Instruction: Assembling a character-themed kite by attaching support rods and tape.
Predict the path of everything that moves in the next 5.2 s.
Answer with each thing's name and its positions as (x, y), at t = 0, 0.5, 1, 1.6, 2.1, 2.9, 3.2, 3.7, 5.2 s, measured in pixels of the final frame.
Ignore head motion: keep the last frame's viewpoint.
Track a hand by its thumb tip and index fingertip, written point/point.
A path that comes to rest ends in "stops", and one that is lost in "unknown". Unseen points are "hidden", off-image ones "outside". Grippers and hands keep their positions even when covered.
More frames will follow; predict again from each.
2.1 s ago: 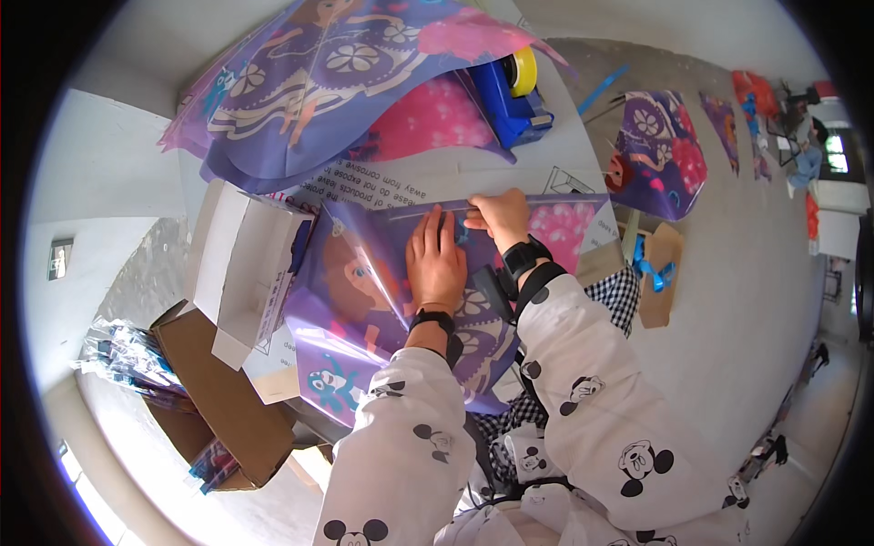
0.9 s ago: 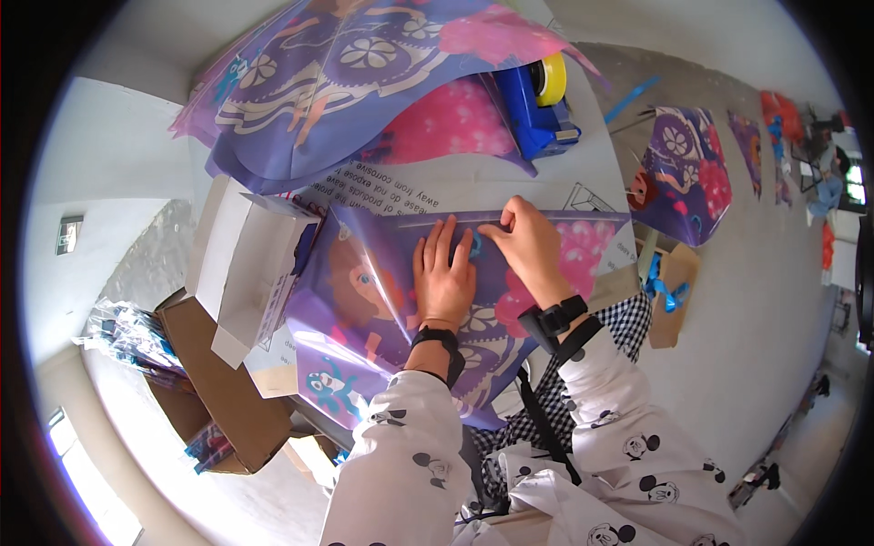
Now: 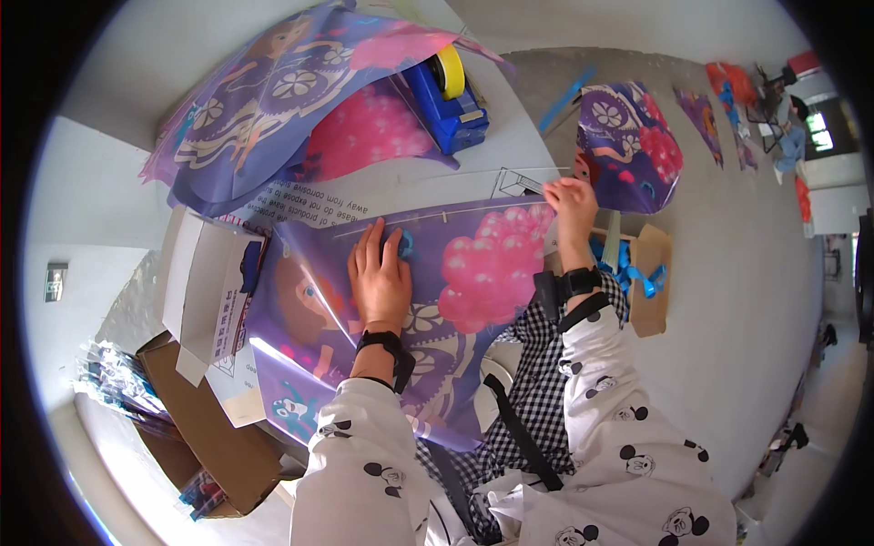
purple princess kite sheet: (382, 303) (378, 316) (382, 321) (441, 260) (436, 253) (436, 253) (438, 260) (440, 265) (399, 273)
thin white rod with connector: hidden hidden (468, 158) (568, 298) (544, 363) (339, 267) (333, 280) (307, 297) (260, 308)
left hand: (395, 259)/(396, 232) (380, 357)/(366, 323) (397, 378)/(370, 348) (459, 287)/(436, 247) (412, 393)/(389, 361) (303, 323)/(298, 320) (307, 324)/(300, 317) (293, 349)/(285, 337) (279, 353)/(269, 349)
right hand: (554, 183)/(555, 179) (464, 208)/(461, 200) (478, 172)/(470, 165) (624, 310)/(616, 295) (575, 377)/(567, 382) (347, 269)/(322, 251) (419, 238)/(402, 206) (450, 232)/(443, 209) (256, 326)/(251, 326)

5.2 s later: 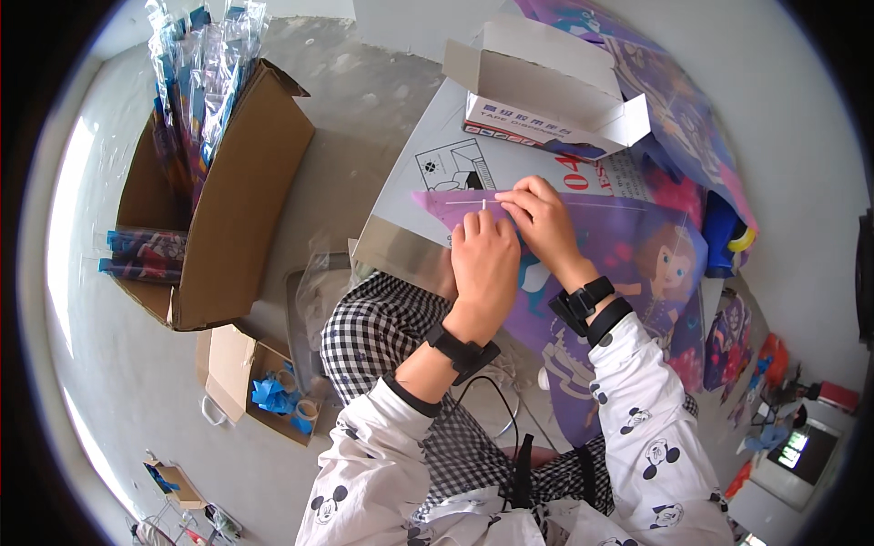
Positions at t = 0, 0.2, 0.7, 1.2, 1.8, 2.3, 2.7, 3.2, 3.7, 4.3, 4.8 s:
left hand: (499, 248)/(498, 235) (493, 249)/(491, 239) (495, 247)/(490, 251) (496, 248)/(492, 251) (494, 246)/(476, 226) (498, 247)/(483, 251) (498, 244)/(482, 250) (497, 245)/(481, 251) (498, 244)/(479, 250) (519, 233)/(519, 195) (509, 229)/(512, 188)
right hand: (508, 205)/(505, 199) (501, 205)/(496, 196) (481, 211)/(478, 194) (480, 210)/(479, 200) (477, 209)/(481, 198) (536, 210)/(541, 203) (553, 211)/(559, 204) (564, 207)/(567, 200) (581, 221)/(584, 201) (576, 222)/(582, 199) (633, 279)/(660, 258)

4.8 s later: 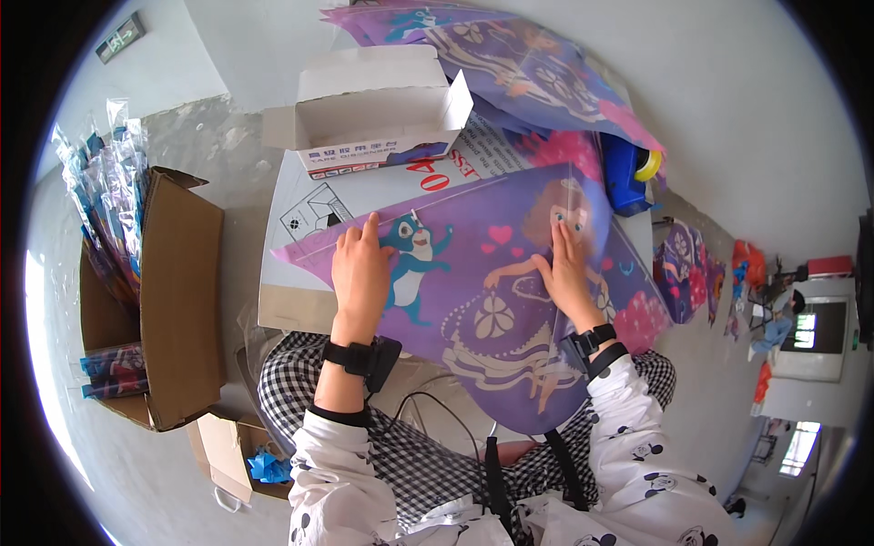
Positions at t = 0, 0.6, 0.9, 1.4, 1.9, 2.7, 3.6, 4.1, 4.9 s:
right hand: (538, 251)/(559, 220) (442, 205)/(440, 195) (439, 205)/(441, 201) (441, 199)/(444, 199) (439, 201)/(442, 200) (438, 201)/(439, 198) (538, 309)/(552, 268) (513, 279)/(523, 237) (508, 296)/(516, 256)

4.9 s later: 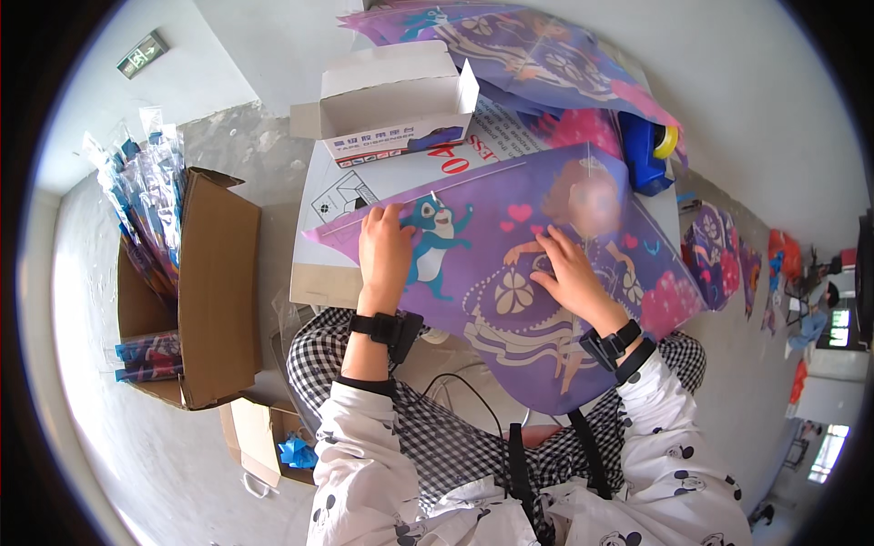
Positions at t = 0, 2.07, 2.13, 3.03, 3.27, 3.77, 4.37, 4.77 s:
right hand: (535, 275)/(542, 235) (443, 197)/(440, 188) (443, 197)/(441, 188) (442, 197)/(440, 188) (447, 198)/(441, 178) (621, 232)/(628, 206) (656, 160)/(647, 166) (665, 155)/(655, 159)

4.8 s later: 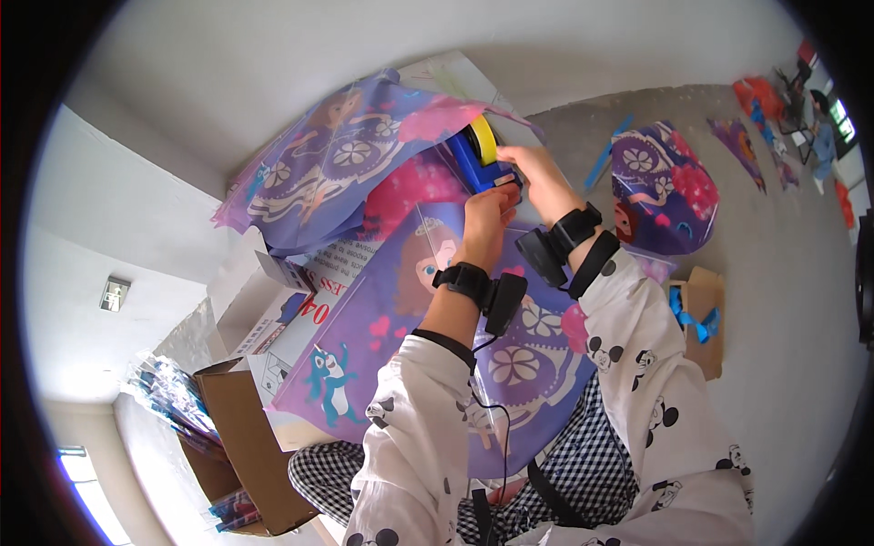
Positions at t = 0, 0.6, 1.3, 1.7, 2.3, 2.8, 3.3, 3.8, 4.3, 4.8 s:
strip of clear tape: (503, 173) (552, 298) (534, 320) (299, 463) (304, 361) (313, 352) (319, 348) (319, 348) (343, 335) (319, 348)
left hand: (502, 194)/(513, 185) (484, 182)/(503, 185) (391, 236)/(390, 220) (225, 506)/(208, 492) (255, 410)/(257, 411) (272, 405)/(277, 409) stops
right hand: (498, 151)/(496, 160) (611, 410)/(609, 413) (624, 422)/(625, 419) (437, 392)/(436, 384) (371, 267)/(377, 266) (371, 267)/(383, 268) (374, 264)/(390, 260) stops

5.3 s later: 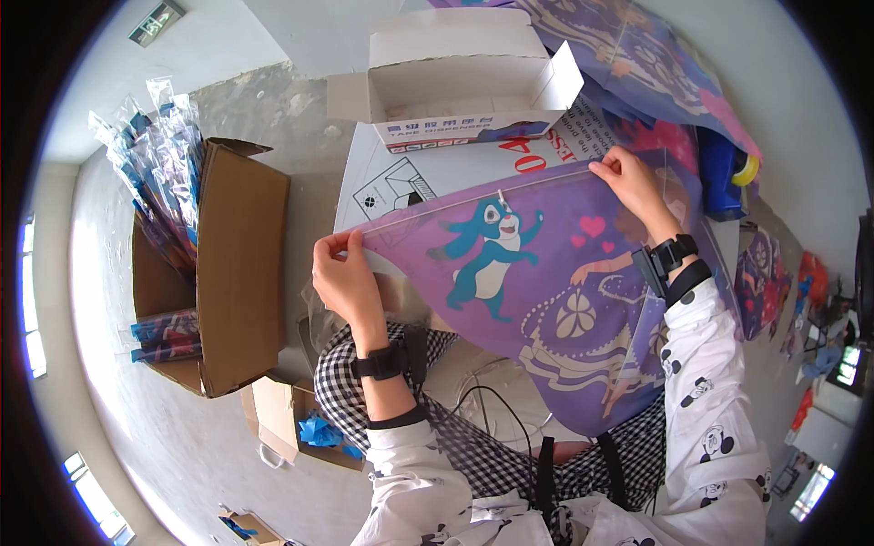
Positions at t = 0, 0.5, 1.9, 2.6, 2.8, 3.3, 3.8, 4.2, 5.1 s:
strip of clear tape: (478, 194) (476, 197) (472, 194) (469, 193) (472, 192) (466, 196) (452, 202) (467, 197) (481, 192)
left hand: (355, 232)/(349, 241) (355, 233)/(350, 241) (431, 229)/(417, 195) (416, 289)/(381, 224) (413, 270)/(375, 221) (572, 222)/(560, 167) (533, 230)/(533, 186) (578, 207)/(575, 168) (587, 219)/(591, 187)
right hand: (591, 165)/(606, 168) (590, 166)/(605, 167) (582, 163)/(600, 165) (576, 162)/(592, 161) (578, 162)/(592, 161) (570, 162)/(584, 156) (572, 162)/(585, 161) (578, 161)/(603, 148) (612, 166)/(613, 150)

